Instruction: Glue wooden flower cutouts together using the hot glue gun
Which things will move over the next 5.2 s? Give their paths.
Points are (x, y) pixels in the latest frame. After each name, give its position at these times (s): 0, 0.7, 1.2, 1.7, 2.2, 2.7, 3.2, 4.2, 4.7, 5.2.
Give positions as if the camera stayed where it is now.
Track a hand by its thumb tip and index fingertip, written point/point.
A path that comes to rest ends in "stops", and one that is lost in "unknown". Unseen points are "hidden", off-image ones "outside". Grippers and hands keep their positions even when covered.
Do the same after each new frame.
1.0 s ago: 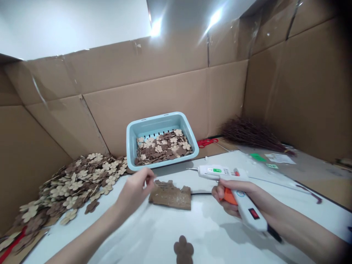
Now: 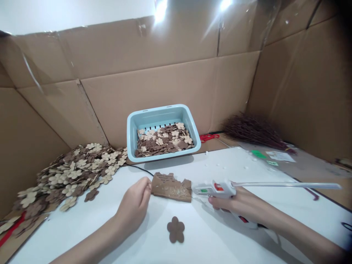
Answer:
white hot glue gun: (223, 196) (225, 196) (234, 181) (229, 185) (221, 195) (218, 189) (227, 176) (218, 220) (218, 225) (218, 225)
left hand: (150, 188)/(151, 198) (174, 187)/(178, 187) (157, 182)/(157, 186) (187, 263)/(181, 257) (174, 192)/(174, 194) (175, 193)/(175, 195) (158, 184)/(158, 188) (154, 207)/(155, 203) stops
right hand: (211, 197)/(218, 208) (216, 202)/(224, 206) (217, 179)/(222, 197) (214, 185)/(218, 201) (204, 197)/(217, 208) (209, 198)/(213, 202) (209, 175)/(218, 193) (207, 235)/(216, 244) (213, 242)/(213, 244) (215, 243)/(224, 244)

